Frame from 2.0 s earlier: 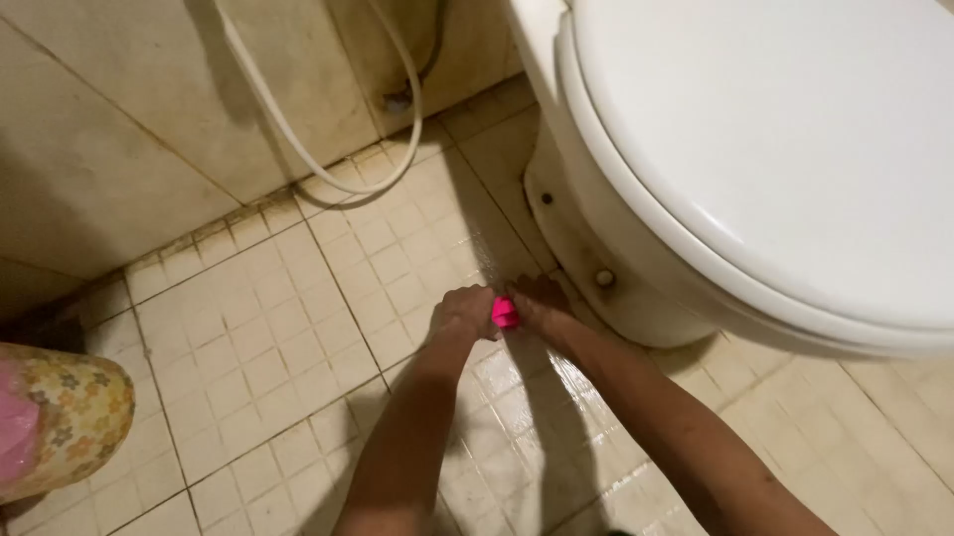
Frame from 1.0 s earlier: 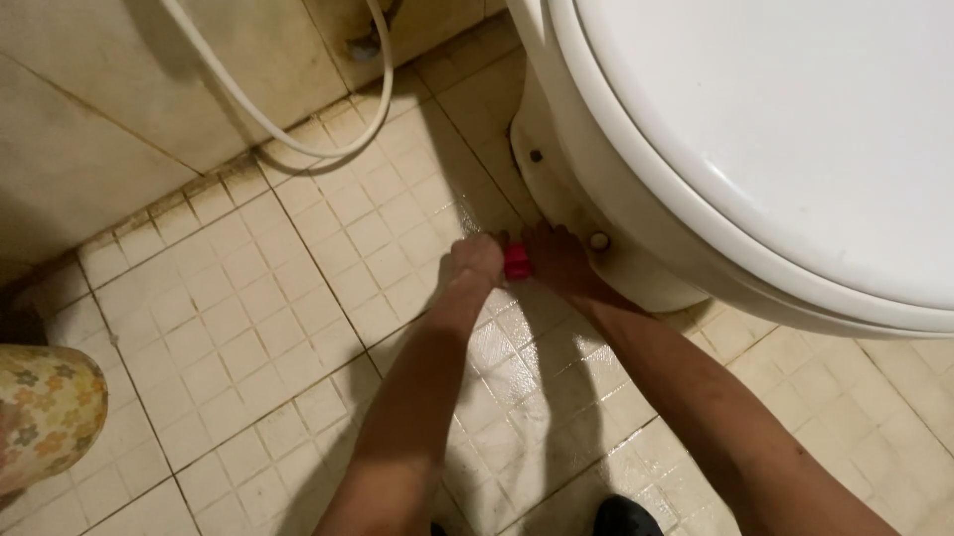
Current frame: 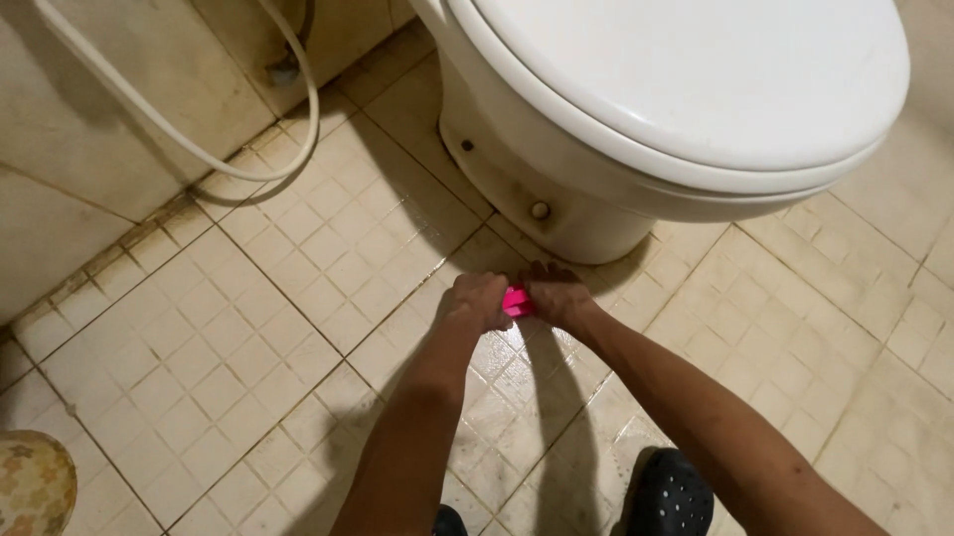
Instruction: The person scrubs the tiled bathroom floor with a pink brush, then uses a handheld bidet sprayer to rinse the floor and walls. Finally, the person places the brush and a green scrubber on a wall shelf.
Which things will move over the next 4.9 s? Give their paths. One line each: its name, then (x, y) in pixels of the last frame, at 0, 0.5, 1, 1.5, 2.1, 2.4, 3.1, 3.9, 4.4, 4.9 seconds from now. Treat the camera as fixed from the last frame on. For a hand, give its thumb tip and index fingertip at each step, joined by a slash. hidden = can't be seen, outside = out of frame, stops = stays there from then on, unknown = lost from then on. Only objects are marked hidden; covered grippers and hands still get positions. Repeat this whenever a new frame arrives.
pink scrub brush: (516, 302) (511, 284) (512, 300) (534, 352) (558, 356) (559, 341) (588, 382) (576, 414) (576, 430) (613, 373)
left hand: (509, 328)/(497, 298) (494, 301)/(483, 286) (493, 324)/(481, 301) (522, 382)/(520, 356) (544, 373)/(546, 353) (544, 351)/(556, 320) (570, 402)/(566, 370) (549, 419)/(555, 409) (554, 438)/(559, 427) (591, 386)/(597, 363)
right hand: (521, 297)/(526, 277) (503, 290)/(504, 269) (525, 284)/(525, 268) (546, 347)/(548, 326) (572, 352)/(577, 329) (576, 337)/(576, 315) (591, 391)/(606, 361) (577, 423)/(601, 402) (583, 439)/(604, 417) (627, 382)/(640, 364)

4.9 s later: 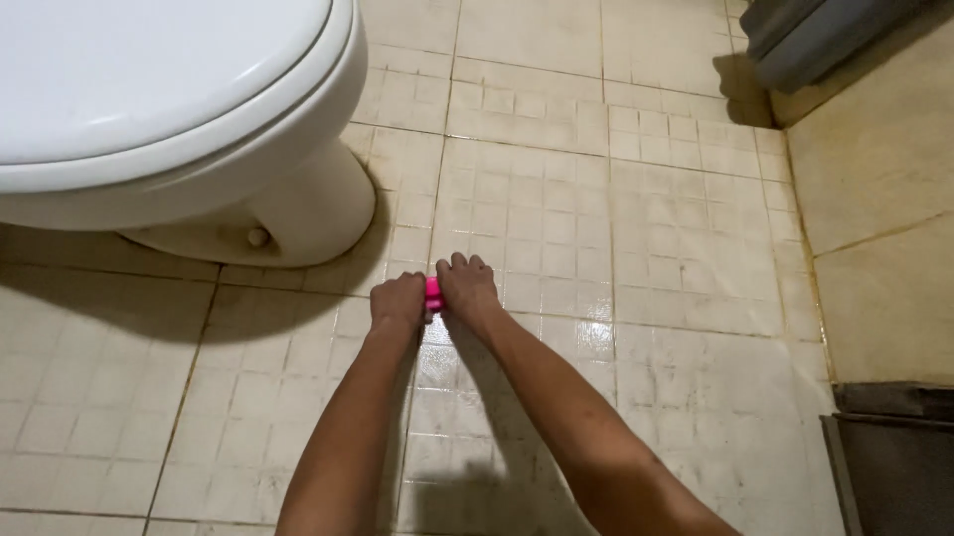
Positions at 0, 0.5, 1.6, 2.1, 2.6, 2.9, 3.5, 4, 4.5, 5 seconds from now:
pink scrub brush: (434, 293) (472, 343) (560, 272) (590, 309) (651, 348) (677, 318) (713, 267) (717, 298) (727, 351) (740, 315)
left hand: (424, 317)/(417, 296) (458, 358)/(457, 346) (544, 294)/(540, 261) (581, 332)/(570, 298) (636, 369)/(629, 336) (665, 340)/(656, 308) (698, 289)/(687, 253) (691, 311)/(683, 284) (707, 373)/(695, 336) (722, 337)/(714, 299)
right hand: (449, 291)/(449, 269) (483, 356)/(485, 315) (563, 293)/(577, 256) (601, 333)/(606, 292) (654, 374)/(669, 343) (680, 341)/(695, 310) (712, 288)/(727, 256) (721, 318)/(734, 285) (731, 379)/(748, 340) (743, 341)/(757, 305)

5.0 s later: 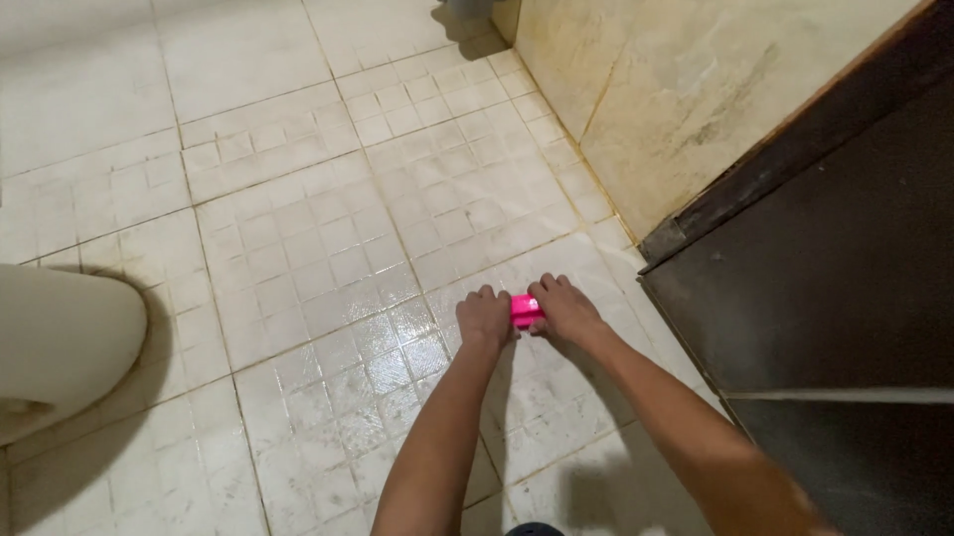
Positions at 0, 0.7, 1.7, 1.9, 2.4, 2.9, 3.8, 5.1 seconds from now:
pink scrub brush: (525, 310) (515, 243) (531, 342) (525, 340) (500, 291) (484, 240) (394, 363) (384, 501)
left hand: (519, 337)/(501, 302) (510, 269)/(495, 238) (525, 370)/(508, 338) (519, 370)/(502, 337) (496, 316)/(479, 288) (481, 263)/(467, 238) (397, 392)/(375, 370) outside/(358, 509)
right hand: (533, 334)/(533, 295) (526, 263)/(526, 228) (543, 366)/(547, 324) (538, 364)/(539, 322) (512, 313)/(512, 273) (498, 259)/(496, 222) (414, 382)/(399, 339) (409, 524)/(400, 475)

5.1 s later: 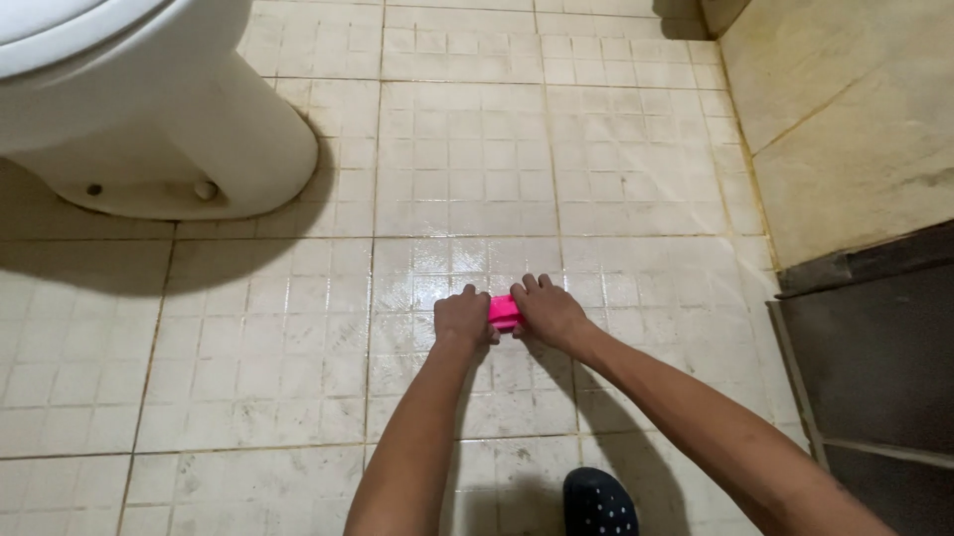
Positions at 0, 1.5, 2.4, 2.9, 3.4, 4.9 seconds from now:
pink scrub brush: (504, 311) (454, 342) (427, 314) (410, 284) (429, 323) (431, 219)
left hand: (496, 340)/(479, 311) (438, 368)/(430, 347) (413, 338)/(402, 318) (403, 314)/(386, 285) (417, 354)/(404, 326) (422, 239)/(417, 211)
right hand: (518, 335)/(522, 296) (469, 352)/(466, 317) (444, 325)/(436, 290) (427, 290)/(422, 258) (440, 332)/(437, 298) (447, 230)/(444, 197)

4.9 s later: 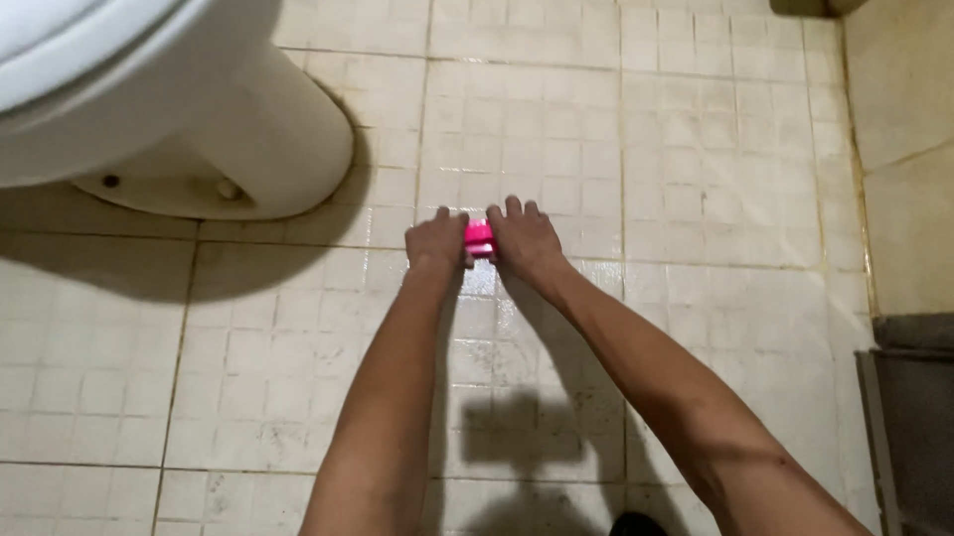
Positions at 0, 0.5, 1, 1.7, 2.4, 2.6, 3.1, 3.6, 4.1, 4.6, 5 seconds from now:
pink scrub brush: (479, 240) (501, 269) (553, 321) (596, 203) (600, 231) (587, 280) (531, 383) (504, 358) (486, 261) (468, 270) (428, 373)
left hand: (466, 263)/(462, 227) (487, 296)/(479, 258) (538, 353)/(525, 311) (577, 232)/(575, 190) (578, 258)/(578, 217) (565, 307)/(564, 265) (507, 414)/(506, 369) (486, 389)/(479, 343) (473, 289)/(464, 250) (452, 295)/(447, 260) (409, 418)/(395, 372)
right hand: (497, 256)/(497, 215) (517, 289)/(519, 245) (570, 344)/(571, 297) (607, 231)/(617, 188) (613, 258)/(624, 211) (598, 307)/(612, 264) (544, 414)/(556, 365) (520, 383)/(527, 335) (498, 286)/(508, 239) (483, 288)/(486, 244) (453, 389)/(452, 340)

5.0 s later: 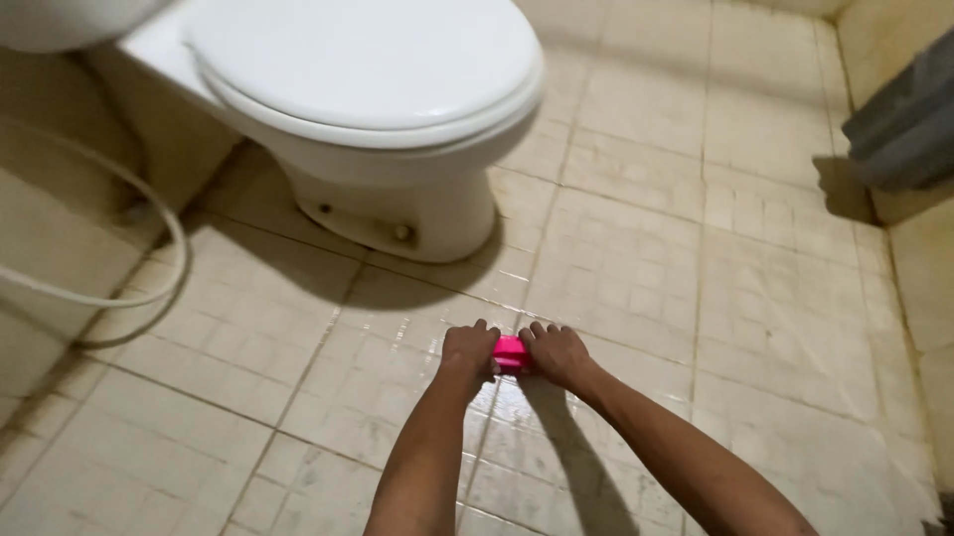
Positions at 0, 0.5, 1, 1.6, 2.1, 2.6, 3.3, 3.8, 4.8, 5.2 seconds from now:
pink scrub brush: (510, 353) (428, 284) (432, 198) outside hidden hidden outside outside outside outside
left hand: (489, 378)/(489, 345) (406, 305)/(395, 272) (423, 230)/(402, 183) unknown
right hand: (523, 371)/(531, 338) (444, 315)/(456, 270) (458, 224)/(477, 188) outside unknown

